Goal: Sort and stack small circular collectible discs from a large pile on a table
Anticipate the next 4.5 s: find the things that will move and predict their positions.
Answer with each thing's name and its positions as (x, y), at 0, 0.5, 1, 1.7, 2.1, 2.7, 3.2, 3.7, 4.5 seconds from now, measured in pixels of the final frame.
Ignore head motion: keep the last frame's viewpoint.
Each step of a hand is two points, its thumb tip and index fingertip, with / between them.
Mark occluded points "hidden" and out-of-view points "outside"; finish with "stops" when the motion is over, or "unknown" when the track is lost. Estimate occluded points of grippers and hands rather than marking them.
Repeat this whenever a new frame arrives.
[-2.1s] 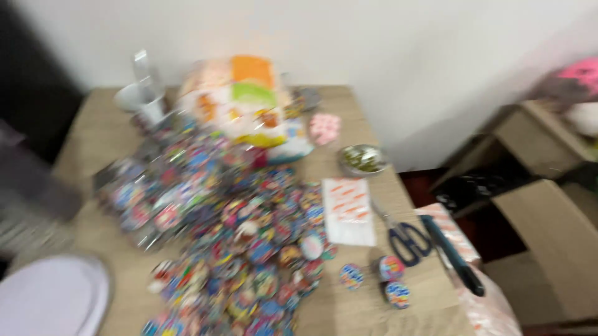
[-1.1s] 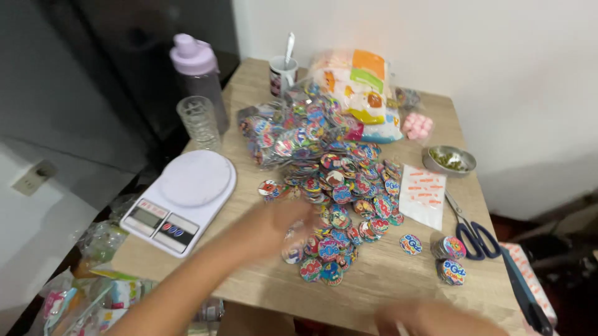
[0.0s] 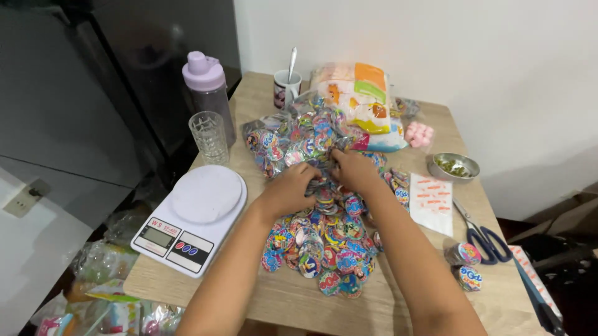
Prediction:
stack of colorful collectible discs: hidden (352, 185) (349, 220) (359, 226) (349, 217) (352, 217) (352, 221) (351, 223) (333, 196)
left hand: (316, 196)/(320, 175) (346, 174)/(338, 165) (345, 189)/(358, 209) (350, 191)/(368, 208) (348, 191)/(356, 205) (354, 196)/(354, 199) (349, 192)/(360, 196) (343, 187)/(367, 208) (335, 173)/(338, 183)
right hand: (332, 170)/(335, 158) (367, 205)/(366, 190) (341, 227)/(348, 194) (361, 215)/(360, 206) (379, 197)/(376, 191) (371, 203)/(378, 192) (362, 208)/(362, 199) (342, 242)/(348, 198) (358, 236)/(344, 224)

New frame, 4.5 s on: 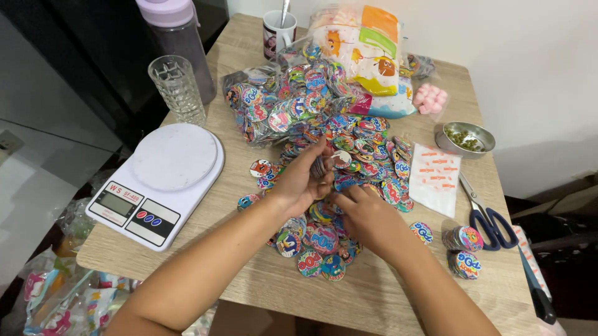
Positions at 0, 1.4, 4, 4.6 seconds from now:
stack of colorful collectible discs: (320, 167) (338, 193) (361, 204) (355, 205)
left hand: (324, 139)/(328, 152) (340, 169)/(351, 176) unknown
right hand: (347, 213)/(332, 199) (346, 196)/(348, 169) (345, 211)/(351, 187) (340, 212)/(346, 185)

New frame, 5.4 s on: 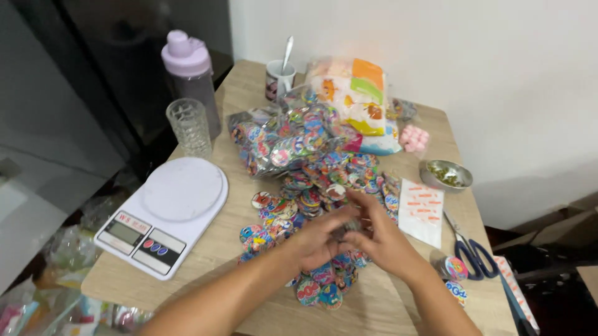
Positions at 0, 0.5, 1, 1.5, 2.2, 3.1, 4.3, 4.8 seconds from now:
stack of colorful collectible discs: (347, 230) (350, 237) (350, 238) (316, 195) (341, 215) (355, 233) stops
left hand: (355, 202)/(364, 211) (362, 223)/(364, 228) (366, 233)/(364, 216) (318, 177)/(318, 172) (350, 210)/(350, 200) (356, 228)/(358, 217) (363, 227)/(366, 224) (364, 227)/(367, 224)
right hand: (341, 238)/(352, 190) (343, 252)/(346, 221) (335, 253)/(339, 216) (338, 289)/(308, 267) (373, 224)/(375, 212) (347, 246)/(354, 209) (357, 252)/(358, 216) (359, 249)/(359, 215)

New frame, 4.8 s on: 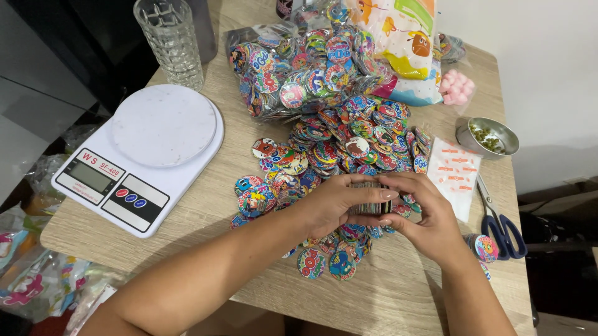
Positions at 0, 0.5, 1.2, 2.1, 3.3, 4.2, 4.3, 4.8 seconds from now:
right hand: (377, 217)/(383, 176) (382, 214)/(386, 175) (380, 208)/(381, 177) (383, 213)/(386, 182) (387, 212)/(389, 181) (387, 211)/(386, 182) stops

